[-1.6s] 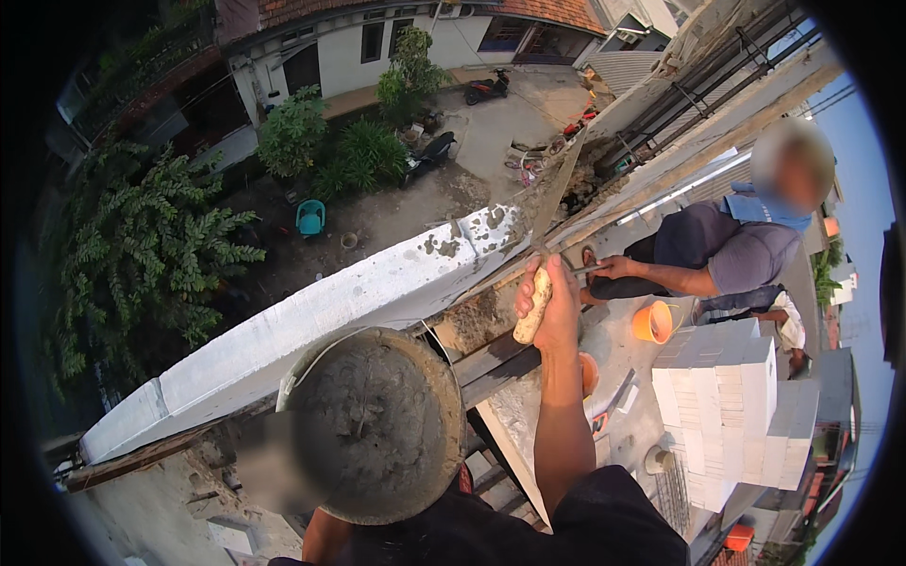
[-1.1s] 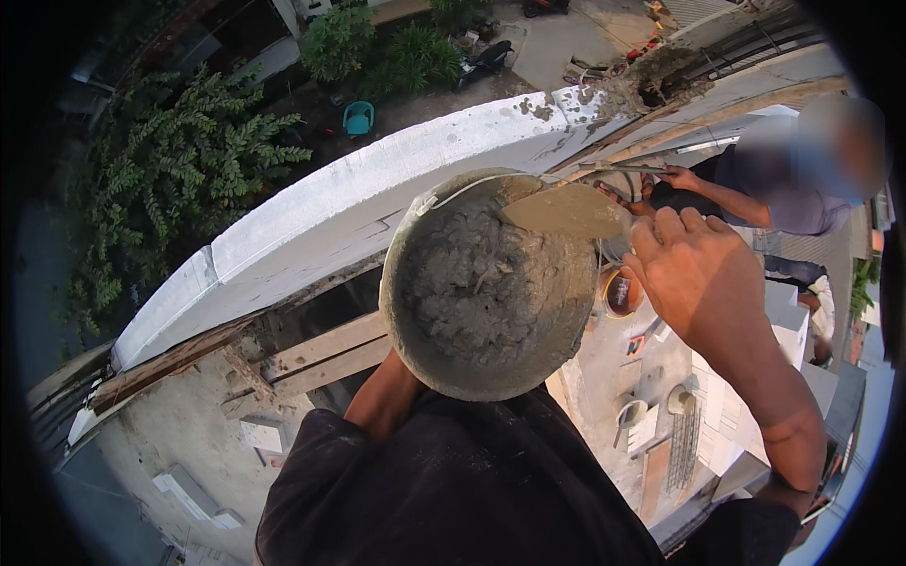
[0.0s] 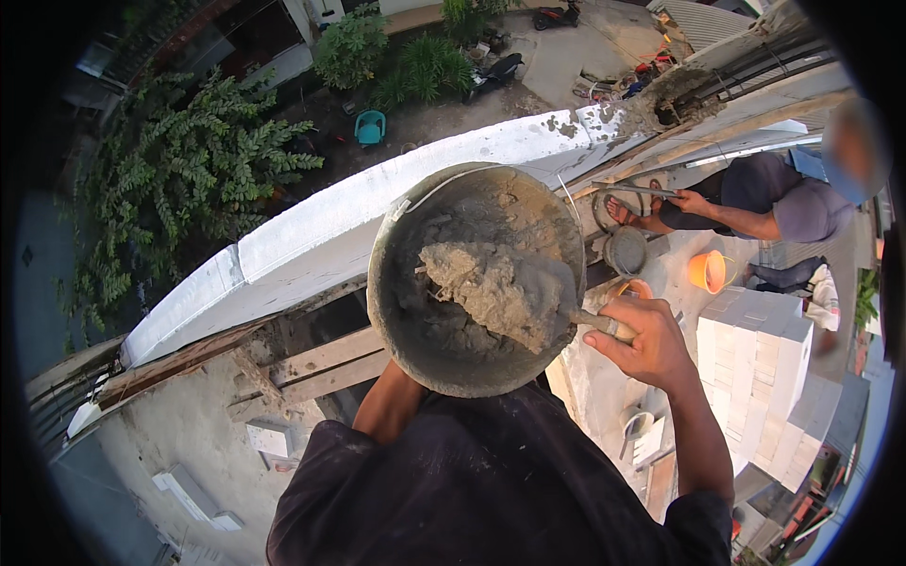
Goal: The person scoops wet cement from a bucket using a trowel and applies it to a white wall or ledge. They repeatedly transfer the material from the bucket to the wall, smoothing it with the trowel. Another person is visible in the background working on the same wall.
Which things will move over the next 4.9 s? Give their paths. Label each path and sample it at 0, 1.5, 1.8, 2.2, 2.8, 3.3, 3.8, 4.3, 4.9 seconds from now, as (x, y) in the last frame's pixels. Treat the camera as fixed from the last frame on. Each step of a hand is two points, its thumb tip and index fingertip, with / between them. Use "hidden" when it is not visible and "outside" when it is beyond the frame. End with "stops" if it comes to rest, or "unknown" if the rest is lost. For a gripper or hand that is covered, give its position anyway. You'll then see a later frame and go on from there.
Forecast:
cement-stained bucket: (476, 280) hidden hidden (507, 288) hidden hidden hidden hidden (509, 279)
pointed trowel with pale handle: (538, 301) (668, 129) (667, 144) (651, 265) (553, 347) (553, 316) (537, 299) (665, 124) (658, 240)
right hand: (587, 340)/(597, 322) (670, 142)/(649, 146) (685, 176)/(660, 187) (684, 300)/(697, 297) (591, 378)/(608, 358) (596, 356)/(609, 336) (584, 342)/(597, 316) (663, 157)/(646, 161) (697, 289)/(708, 267)

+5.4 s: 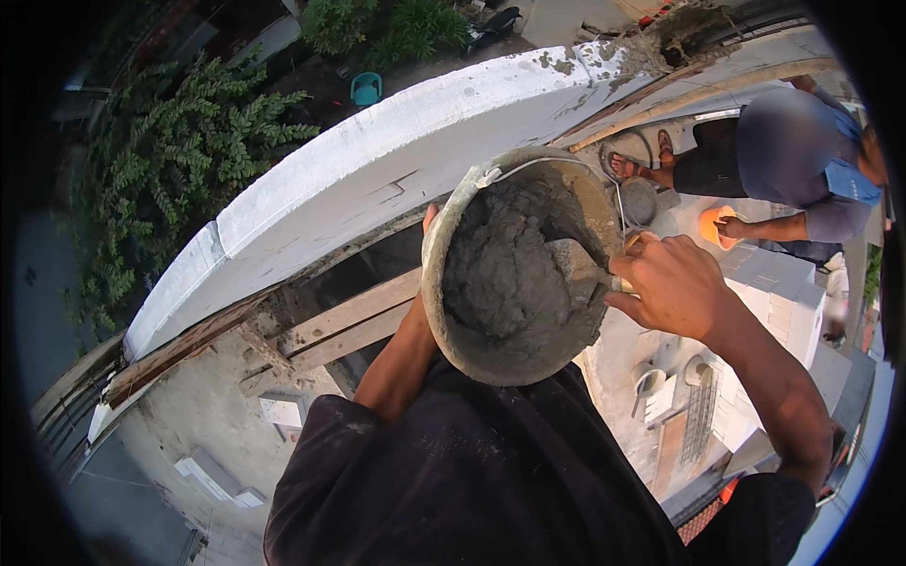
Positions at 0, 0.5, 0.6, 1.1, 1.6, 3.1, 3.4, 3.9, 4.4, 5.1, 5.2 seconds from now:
cement-stained bucket: (521, 266) (508, 245) (497, 245) (475, 234) (500, 232) (514, 247) (501, 228) (490, 220) hidden hidden hidden
pointed trowel with pale handle: (578, 269) (554, 289) (552, 278) (568, 206) (652, 68) (564, 275) (579, 248) (679, 71) (660, 53) (654, 58) (651, 77)
left hand: (432, 201)/(500, 194) (423, 198)/(487, 185) (420, 201)/(483, 186) (432, 195)/(484, 177) (463, 196)/(502, 179) (412, 194)/(477, 173) (428, 198)/(483, 171) (440, 208)/(476, 171) unknown
right hand: (614, 299)/(632, 280) (600, 322)/(609, 302) (604, 318)/(613, 297) (614, 255)/(619, 240) (668, 98)/(641, 106) (611, 309)/(622, 290) (621, 286)/(635, 271) (690, 90)/(663, 92) (672, 50)/(652, 45) (661, 66)/(642, 60) (663, 77)/(643, 76)

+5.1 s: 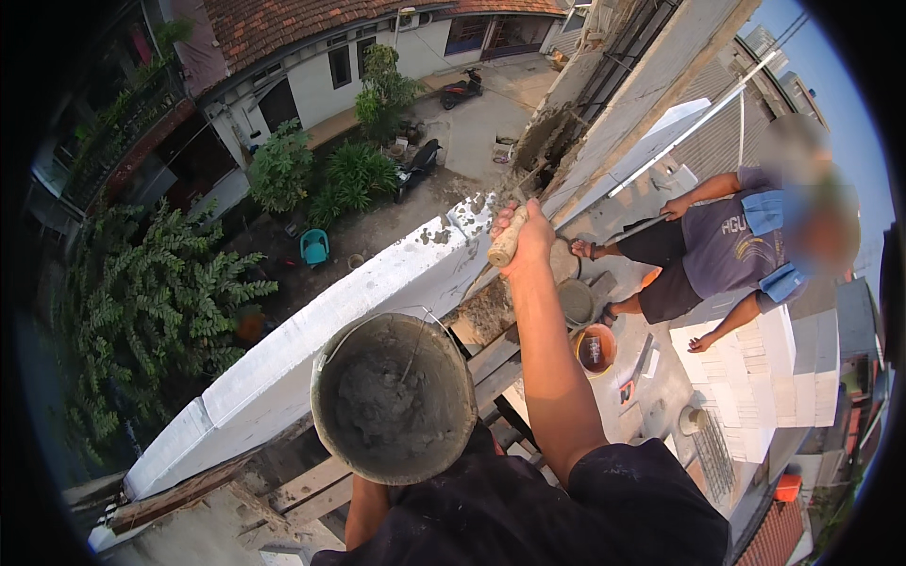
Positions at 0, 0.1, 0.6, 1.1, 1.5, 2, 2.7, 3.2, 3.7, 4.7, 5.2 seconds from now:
cement-stained bucket: hidden hidden hidden hidden (402, 402) (406, 399) (404, 406) (422, 399) (465, 406) (429, 394) (404, 389)
pointed trowel with pale handle: (522, 191) (521, 212) (533, 225) (521, 318) (476, 276) (543, 224) (533, 228) (541, 358) (502, 397) (470, 415) (456, 377)
right hand: (531, 194)/(511, 199) (533, 207)/(514, 215) (554, 221)/(544, 240) (545, 332)/(553, 317) (504, 291)/(515, 276) (551, 238)/(556, 255) (548, 228)/(534, 243) (594, 377)/(594, 356) (532, 397)/(532, 382) (516, 424)/(523, 407) (512, 401)/(524, 377)

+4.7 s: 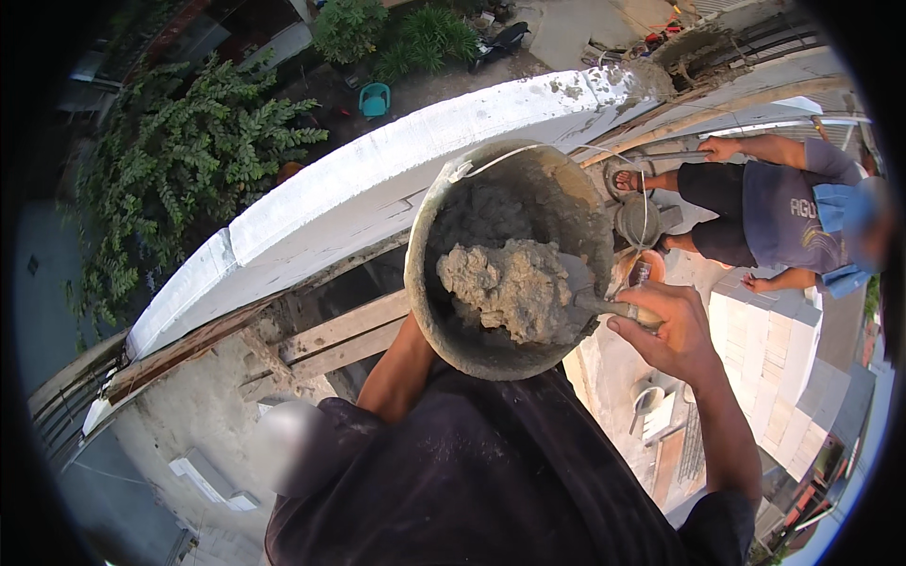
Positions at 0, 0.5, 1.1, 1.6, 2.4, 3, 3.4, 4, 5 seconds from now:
cement-stained bucket: (508, 260) (484, 246) (481, 248) (517, 248) (523, 247) (503, 246) (510, 241) (524, 239) (535, 261)
pointed trowel with pale handle: (563, 297) (575, 246) (709, 100) (639, 200) (562, 297) (597, 227) (699, 87) (586, 214) (567, 302)
left hand: (432, 218)/(489, 205) (435, 219)/(482, 200) (440, 226)/(474, 200) (431, 200)/(495, 187) (430, 199)/(494, 186) (451, 203)/(495, 186) (461, 211)/(493, 194) (466, 209)/(511, 198) (447, 198)/(508, 195)
right hand: (613, 323)/(623, 305) (634, 295)/(647, 271) (719, 123)/(692, 118) (667, 240)/(673, 227) (597, 323)/(615, 310) (640, 262)/(644, 260) (707, 95)/(688, 106) (638, 254)/(632, 233) (600, 330)/(614, 315)

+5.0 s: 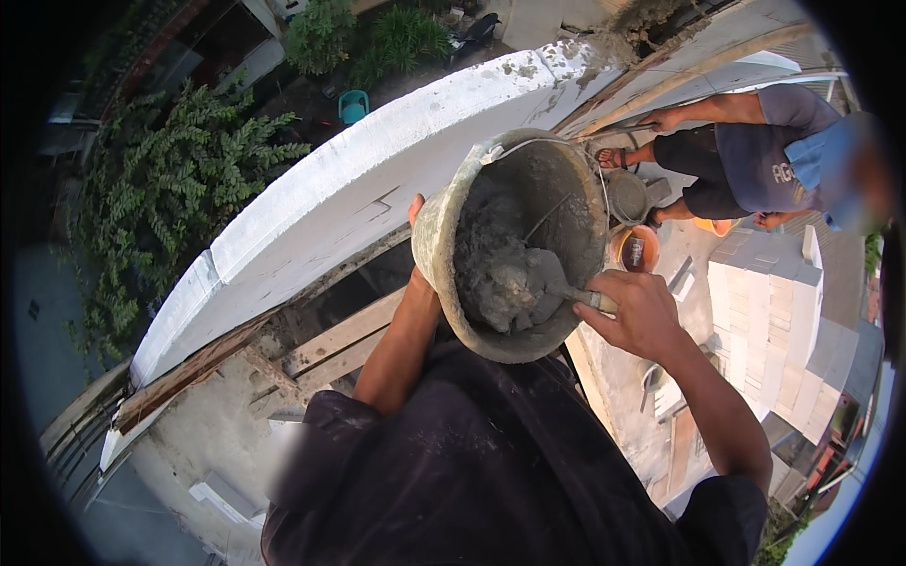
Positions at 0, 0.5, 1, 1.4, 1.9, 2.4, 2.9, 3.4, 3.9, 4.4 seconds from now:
cement-stained bucket: (511, 246) (478, 225) (480, 232) (495, 234) (512, 262) (511, 259) (494, 223) (490, 212) (486, 224) (490, 235)
pointed trowel with pale handle: (545, 284) (550, 234) (628, 57) (583, 207) (581, 201) (536, 287) (554, 248) (654, 86) (623, 192) (556, 225)
left hand: (415, 194)/(477, 184) (432, 203)/(466, 192) (423, 199)/(469, 186) (411, 200)/(470, 181) (427, 201)/(490, 193) (426, 192)/(488, 188) (404, 199)/(462, 187) (445, 195)/(467, 171) (427, 201)/(466, 187) (401, 200)/(464, 183)
right hand: (582, 309)/(595, 293) (602, 270)/(612, 252) (643, 71)/(621, 83) (634, 238)/(638, 219) (614, 237)/(613, 224) (576, 307)/(585, 289) (607, 281)/(616, 265) (656, 103)/(642, 118) (651, 251)/(657, 238) (603, 255)/(600, 240)

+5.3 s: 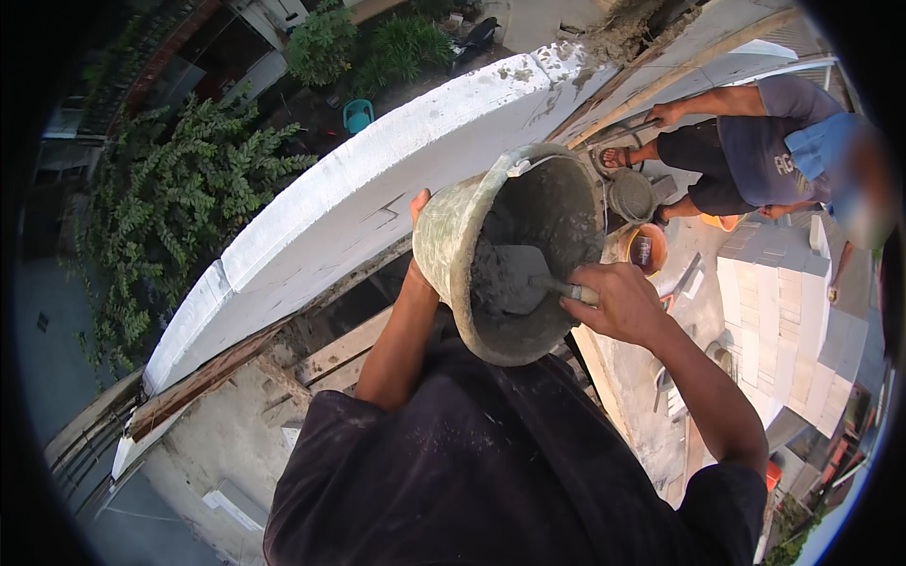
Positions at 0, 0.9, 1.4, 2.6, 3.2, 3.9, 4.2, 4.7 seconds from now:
cement-stained bucket: (510, 253) (484, 230) (511, 226) (508, 237) (489, 216) (522, 222) (511, 228) (529, 251)
pointed trowel with pale handle: (535, 282) (631, 80) (568, 183) (536, 274) (601, 92) (597, 161) (573, 178) (588, 242)
left hand: (421, 190)/(480, 185) (411, 205)/(455, 187) (418, 195)/(478, 177) (414, 192)/(473, 178) (409, 198)/(457, 179) (424, 181)/(493, 169) (429, 188)/(483, 173) (448, 190)/(503, 191)
right hand: (569, 304)/(578, 288) (655, 102)/(635, 114) (615, 224)/(615, 207) (574, 298)/(582, 285) (625, 117)/(616, 135) (626, 217)/(630, 203) (611, 236)/(611, 223) (623, 259)/(628, 253)

